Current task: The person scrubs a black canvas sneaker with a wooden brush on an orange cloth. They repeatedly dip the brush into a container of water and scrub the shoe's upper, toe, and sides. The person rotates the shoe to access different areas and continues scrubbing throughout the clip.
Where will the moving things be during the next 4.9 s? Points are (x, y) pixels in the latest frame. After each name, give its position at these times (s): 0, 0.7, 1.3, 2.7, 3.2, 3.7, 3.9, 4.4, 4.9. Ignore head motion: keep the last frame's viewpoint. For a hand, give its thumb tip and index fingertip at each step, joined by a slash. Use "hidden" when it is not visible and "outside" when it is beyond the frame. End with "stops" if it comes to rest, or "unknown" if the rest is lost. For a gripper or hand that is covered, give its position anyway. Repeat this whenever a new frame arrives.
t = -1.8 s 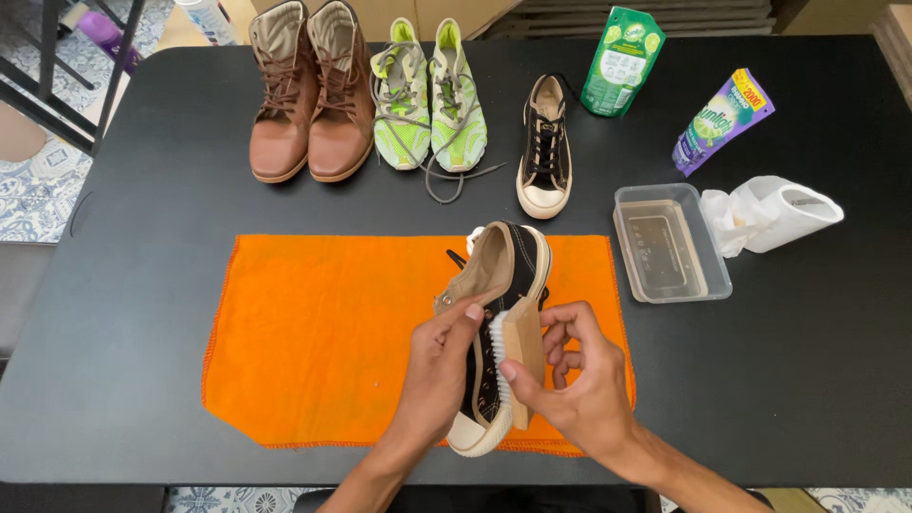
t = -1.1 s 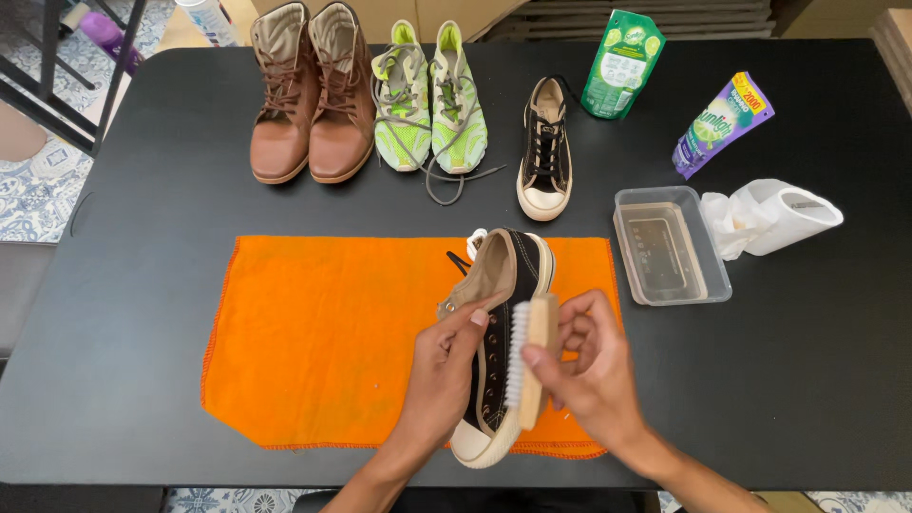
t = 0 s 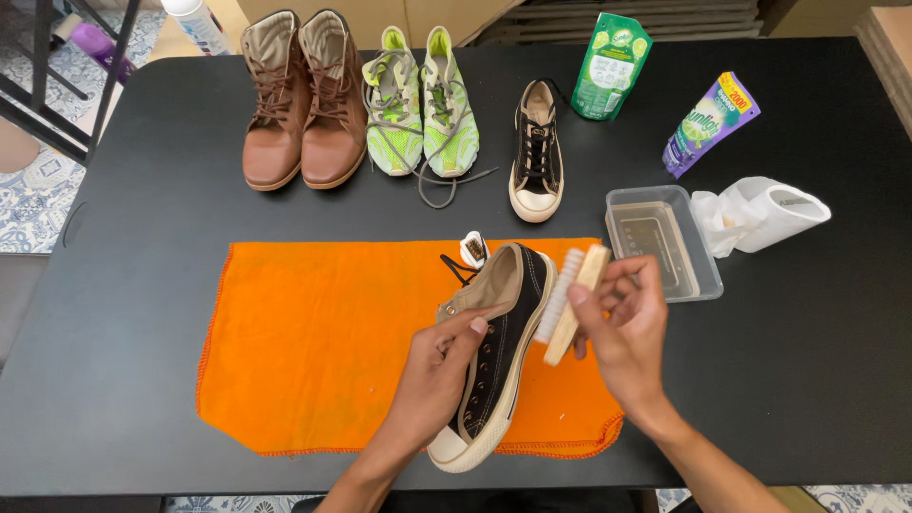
unlaced black canvas sneaker: (496, 353) (501, 350) (506, 352) (477, 394) (478, 381) (474, 391) (481, 382) (474, 381) (476, 392)
wooden scrub brush with white bristles: (573, 304) (594, 271) (589, 289) (562, 292) (566, 317) (544, 330) (588, 281) (567, 320) (557, 308)
left hand: (486, 318)/(517, 305) (472, 308)/(507, 313) (516, 338)/(509, 332) (517, 389)/(539, 334) (510, 385)/(529, 324) (509, 394)/(534, 333) (507, 387)/(528, 330) (503, 382)/(521, 324) (503, 400)/(527, 360)
right hand: (569, 294)/(600, 287) (613, 244)/(568, 254) (612, 262)/(571, 260) (530, 346)/(548, 258) (536, 376)/(552, 288) (510, 396)/(527, 306) (553, 326)/(582, 249) (535, 387)/(552, 293) (525, 369)/(543, 282)

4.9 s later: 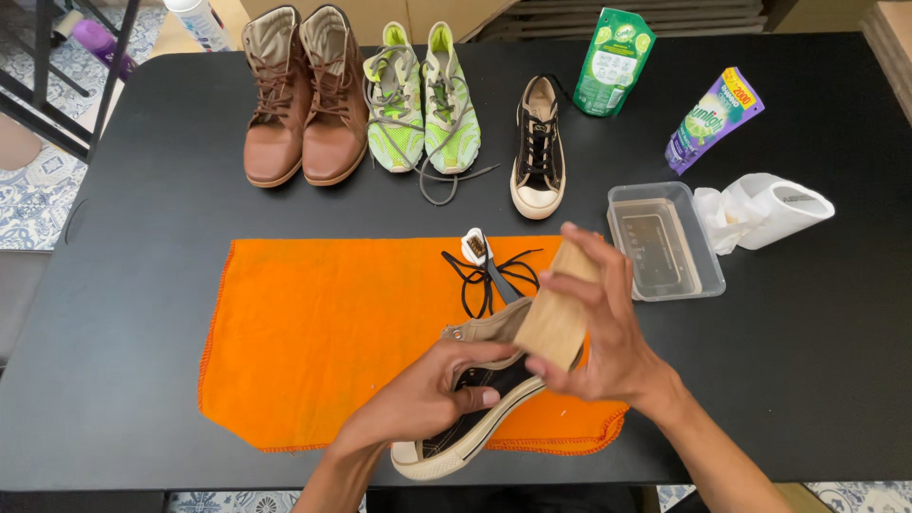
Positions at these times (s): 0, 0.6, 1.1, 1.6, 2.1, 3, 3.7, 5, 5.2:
unlaced black canvas sneaker: (477, 388) (510, 373) (545, 384) (541, 415) (479, 349) (464, 326) (475, 327) (566, 366) (553, 331)
wooden scrub brush with white bristles: (559, 304) (561, 280) (601, 320) (614, 371) (584, 412) (603, 348) (595, 366) (591, 274) (597, 276)
left hand: (504, 395)/(529, 355) (507, 391)/(531, 344) (563, 420)/(566, 391) (554, 422)/(528, 429) (494, 397)/(524, 411) (470, 379)/(499, 398) (468, 389)/(505, 408) outside (536, 420)/(567, 449)
right hand: (527, 364)/(545, 277) (615, 266)/(542, 260) (663, 333)/(595, 284) (651, 446)/(622, 339) outside/(576, 399) (583, 428)/(613, 329) (599, 464)/(593, 348) (623, 264)/(557, 276) (639, 261)/(563, 245)

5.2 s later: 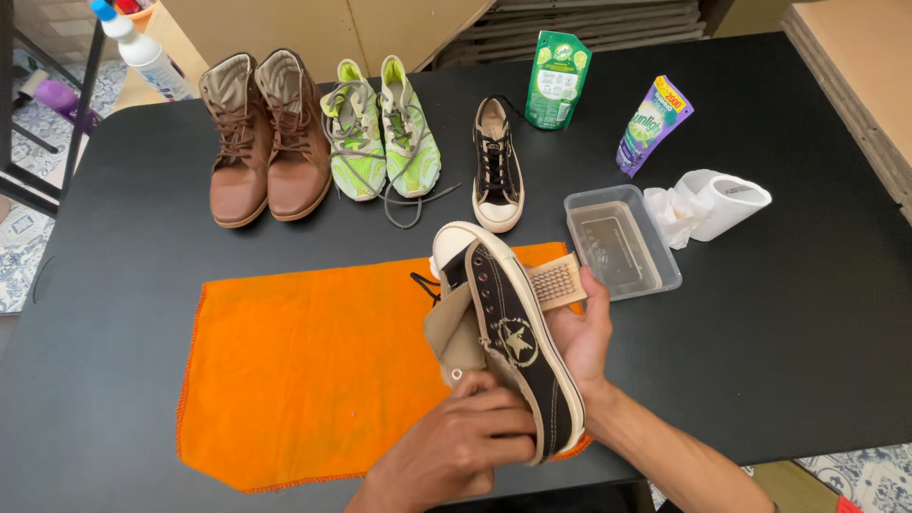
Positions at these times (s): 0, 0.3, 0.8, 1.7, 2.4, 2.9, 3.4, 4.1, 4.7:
unlaced black canvas sneaker: (506, 342) (512, 322) (496, 335) (465, 355) (471, 351) (462, 345) stops
wooden scrub brush with white bristles: (544, 285) (563, 280) (561, 305) (508, 338) (532, 291) (479, 354) (491, 314) (484, 320) (493, 329)
left hand: (495, 430)/(524, 456) (510, 415)/(513, 402) (486, 353)/(511, 314) (460, 352)/(494, 319) (458, 353)/(493, 322) (444, 333)/(484, 312) (438, 319)/(481, 305) (447, 325)/(483, 309) (444, 325)/(478, 308)
right hand: (580, 267)/(511, 259) (611, 273)/(548, 261) (598, 305)/(550, 279) (490, 409)/(501, 322) (496, 345)/(531, 267) (453, 425)/(467, 339) (457, 362)/(484, 290) (456, 370)/(474, 296) (465, 388)/(489, 306)

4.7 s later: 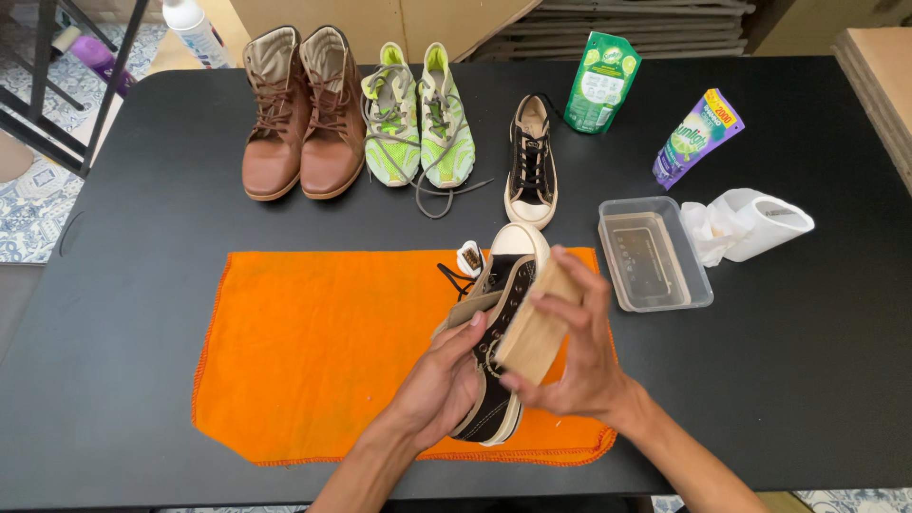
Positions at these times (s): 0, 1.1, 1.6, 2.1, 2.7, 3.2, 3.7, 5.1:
unlaced black canvas sneaker: (499, 335) (495, 338) (494, 339) (494, 332) (491, 336) (498, 336) (484, 317) (489, 335)
wooden scrub brush with white bristles: (537, 322) (551, 303) (513, 368) (486, 391) (546, 296) (520, 329) (484, 373) (512, 336)
left hand: (486, 314)/(518, 301) (475, 313)/(512, 302) (471, 309)/(514, 300) (463, 310)/(506, 306) (485, 324)/(519, 302) (485, 314)/(525, 310) (453, 294)/(493, 282) (474, 308)/(515, 295)
right hand: (502, 379)/(536, 299) (513, 357)/(553, 278) (487, 434)/(505, 360) (461, 461)/(462, 392) (508, 348)/(541, 273) (483, 394)/(506, 312) (457, 440)/(460, 363) (485, 405)/(497, 323)

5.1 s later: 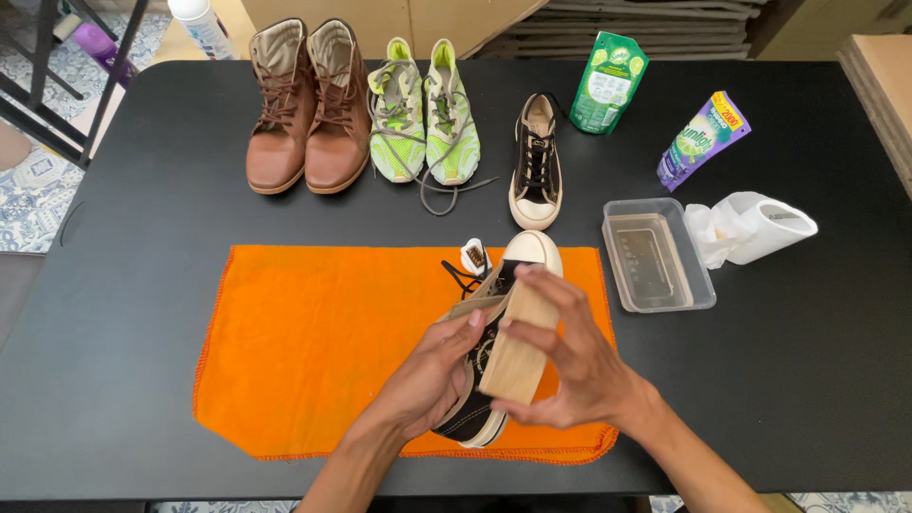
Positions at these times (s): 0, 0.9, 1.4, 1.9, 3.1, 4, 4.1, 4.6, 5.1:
unlaced black canvas sneaker: (496, 339) (491, 354) (491, 358) (499, 349) (512, 319) (534, 305) (523, 317) (509, 324) (501, 319)
wooden scrub brush with white bristles: (519, 341) (550, 294) (552, 293) (524, 334) (557, 305) (617, 268) (643, 266) (550, 300) (543, 325)
left hand: (482, 312)/(522, 300) (489, 320)/(530, 315) (482, 327)/(531, 313) (499, 402)/(545, 329) (503, 367)/(509, 277) (527, 348)/(547, 333) (519, 341)/(540, 333) (505, 330)/(515, 354) (500, 323)/(518, 339)
right hand: (490, 409)/(505, 327) (514, 345)/(540, 269) (506, 336)/(555, 270) (487, 399)/(512, 320) (576, 296)/(517, 291) (666, 267)/(621, 249) (660, 295)/(663, 244) (516, 350)/(549, 275) (525, 392)/(537, 300)

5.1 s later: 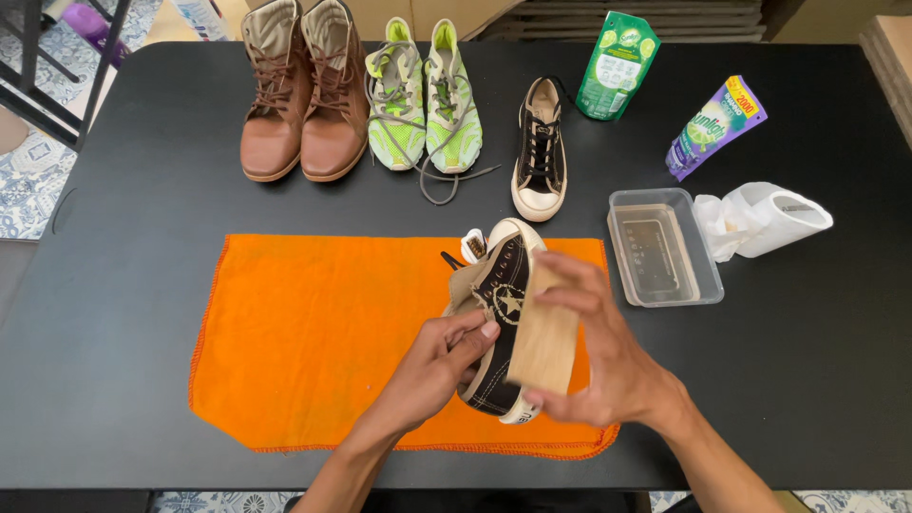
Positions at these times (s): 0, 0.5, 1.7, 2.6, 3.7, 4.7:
unlaced black canvas sneaker: (500, 319) (492, 312) (475, 297) (506, 328) (609, 338) (490, 356)
wooden scrub brush with white bristles: (544, 328) (511, 384) (505, 377) (575, 268) (595, 281) (550, 383)
left hand: (499, 324)/(517, 340) (493, 326)/(519, 332) (473, 313)/(494, 319) (494, 351)/(479, 382) (503, 354)/(554, 363) (470, 329)/(465, 349)
right hand: (525, 397)/(538, 302) (490, 462)/(487, 371) (471, 427)/(499, 369) (536, 310)/(588, 241) (599, 331)/(595, 266) (538, 472)/(560, 366)

